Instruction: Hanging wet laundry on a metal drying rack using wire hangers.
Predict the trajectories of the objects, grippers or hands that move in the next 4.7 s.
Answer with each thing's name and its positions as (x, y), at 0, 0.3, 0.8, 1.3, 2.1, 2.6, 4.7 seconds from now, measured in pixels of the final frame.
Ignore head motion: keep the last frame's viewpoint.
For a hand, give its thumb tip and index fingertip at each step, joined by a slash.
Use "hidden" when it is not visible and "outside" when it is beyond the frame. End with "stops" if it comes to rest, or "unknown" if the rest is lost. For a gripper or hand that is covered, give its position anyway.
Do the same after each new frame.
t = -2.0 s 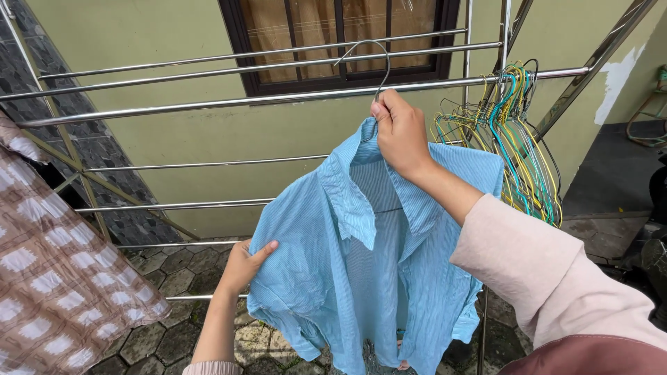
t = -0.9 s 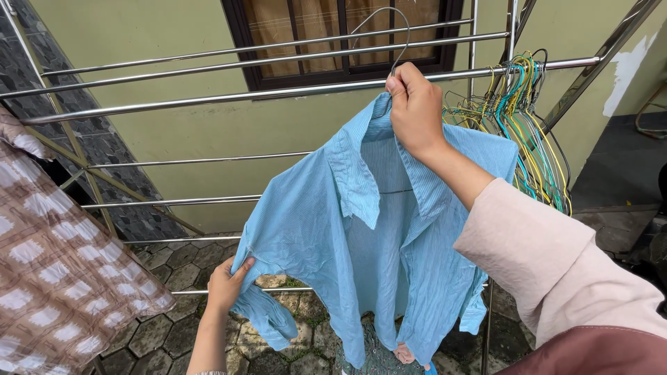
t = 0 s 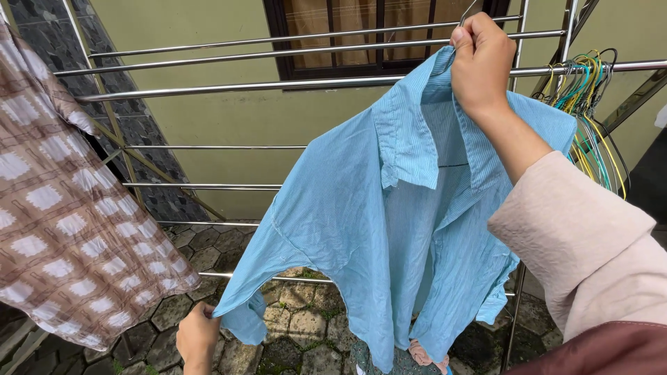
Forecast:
light blue striped shirt on wire hanger: (417, 203) (411, 200) (367, 212) (318, 239) (221, 287) (154, 295) (142, 110)
left hand: (215, 314)/(216, 317) (188, 350)/(195, 348) (208, 315)/(195, 299) (213, 201)/(189, 167) (130, 202)/(124, 210) (7, 222)/(1, 235) (73, 33)/(66, 12)
right hand: (462, 29)/(460, 45) (453, 23)/(453, 40) (383, 36)/(386, 54) (301, 79)/(305, 96) (195, 137)/(201, 142) (199, 164)/(212, 170) outside

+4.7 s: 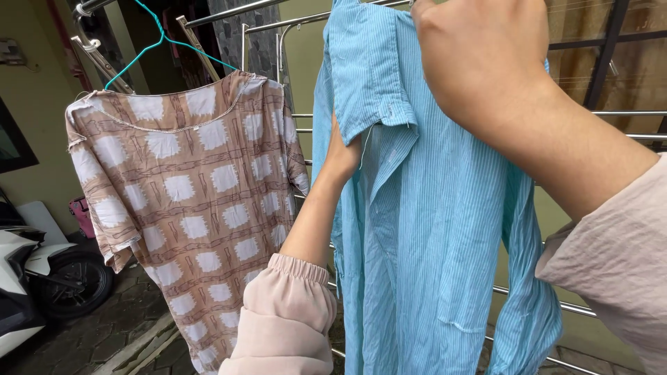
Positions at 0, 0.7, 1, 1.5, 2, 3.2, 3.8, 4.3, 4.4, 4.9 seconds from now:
light blue striped shirt on wire hanger: (422, 208) (370, 222) (371, 229) (370, 230) (360, 242) (377, 261) (384, 299) (397, 314) (401, 314) (409, 316)
left hand: (360, 119)/(353, 98) (332, 146)/(342, 130) (346, 158)/(348, 154) (355, 170)/(353, 183) (331, 206)/(342, 210) (378, 274)/(397, 302) (407, 313)/(425, 328) (389, 327)/(406, 329) (393, 331)/(411, 339) (426, 371)/outside
right hand: (455, 47)/(440, 42) (381, 104)/(371, 76) (389, 106)/(376, 74) (396, 117)/(387, 57) (396, 187)/(421, 153) (445, 347)/(443, 308) outside outside outside outside

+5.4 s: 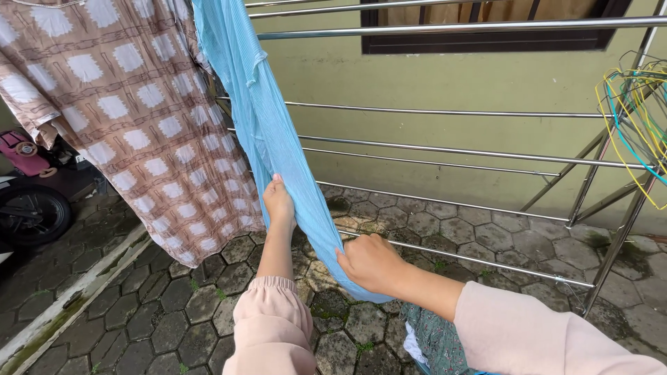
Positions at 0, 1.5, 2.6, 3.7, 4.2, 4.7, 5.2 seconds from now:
light blue striped shirt on wire hanger: (266, 120) (264, 123) (274, 118) (287, 230) (287, 230) (287, 230) hidden
left hand: (275, 178)/(288, 185) (277, 181)/(288, 200) (288, 201)/(302, 207) (414, 316)/(413, 323) (421, 329)/(418, 330) (424, 343)/(420, 342) (433, 347)/(432, 336)
right hand: (336, 250)/(361, 272) (347, 265)/(363, 279) (349, 277)/(359, 269) (473, 326)/(492, 320) (476, 345)/(496, 343) (472, 358)/(490, 356) (476, 353)/(493, 348)

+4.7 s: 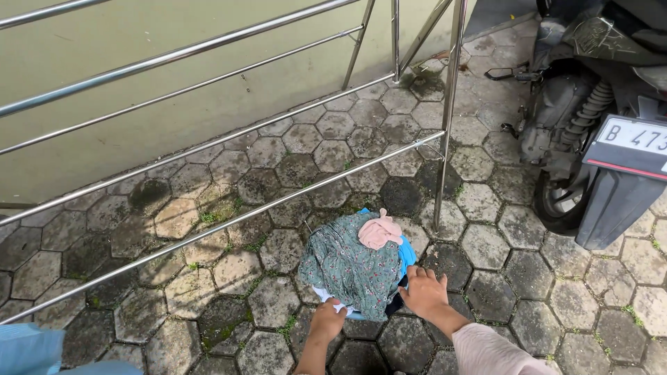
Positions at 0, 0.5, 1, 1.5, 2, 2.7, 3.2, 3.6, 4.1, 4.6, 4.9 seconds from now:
bright blue garment with navy trim: (405, 255) (405, 255) (405, 255) (405, 255) (405, 255) (405, 255) (405, 255) (399, 292) (396, 300) (386, 317) (384, 332)
small pink cloth: (379, 231) (379, 231) (379, 231) (379, 231) (369, 235) (363, 268) (367, 263) (367, 263) (358, 261) (342, 264) (341, 264)
left hand: (345, 306)/(340, 303) (353, 294)/(345, 282) (354, 288)/(346, 276) (367, 278)/(347, 265) (359, 281)/(344, 267) (379, 303)/(363, 267) (386, 301)/(359, 267) (381, 295)/(361, 266) (374, 293)/(354, 267) (354, 287)/(344, 272) (349, 283)/(344, 272)
right hand: (398, 288)/(411, 269) (394, 270)/(403, 251) (390, 251)/(398, 224) (376, 247)/(377, 222) (383, 239)/(377, 229) (372, 283)/(367, 268) (400, 246)/(402, 239) (393, 253)/(406, 253) (402, 245)/(412, 252) (408, 253)/(414, 259) (393, 272)/(395, 268)

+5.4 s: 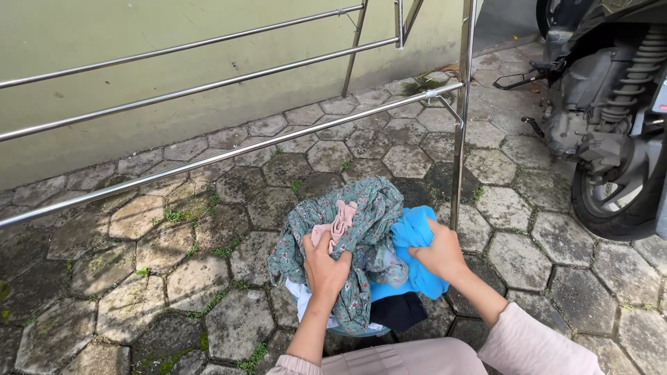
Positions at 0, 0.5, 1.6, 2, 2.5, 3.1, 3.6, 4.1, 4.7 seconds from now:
bright blue garment with navy trim: (419, 253) (448, 155) (333, 17) outside hidden hidden hidden hidden hidden
green floral garment: (339, 245) (334, 255) (363, 181) (408, 67) stops
small pink cloth: (335, 226) (352, 221) (371, 168) (387, 126) stops
left hand: (344, 253)/(335, 247) (366, 258)/(354, 236) (301, 116)/(313, 131) outside outside outside outside outside outside
right hand: (410, 248)/(414, 216) (469, 153)/(476, 132) (364, 118)/(378, 84) (419, 35)/(427, 24) outside outside outside outside outside

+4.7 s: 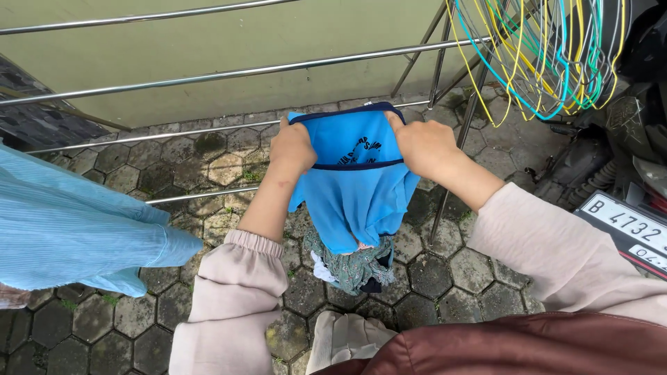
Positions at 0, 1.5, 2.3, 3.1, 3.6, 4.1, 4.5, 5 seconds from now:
bright blue garment with navy trim: (352, 182) (347, 196) (330, 194) (320, 190) (317, 185) (308, 178) (299, 167) (309, 173)
yellow wire hanger: hidden hidden (477, 26) (462, 8) (464, 33) (431, 148) (410, 164) (400, 160)
left hand: (300, 161)/(295, 141) (295, 177)/(292, 171) (310, 123)/(308, 109) (303, 134)/(301, 126) (295, 128)/(295, 119) (276, 113)/(274, 103) (274, 92)/(271, 94) (283, 87)/(284, 89)
right hand: (416, 141)/(392, 113) (415, 165)/(394, 139) (502, 4)/outside outside (506, 13)/outside (488, 155)/(474, 143) (466, 184)/(454, 166) (452, 182)/(440, 163)

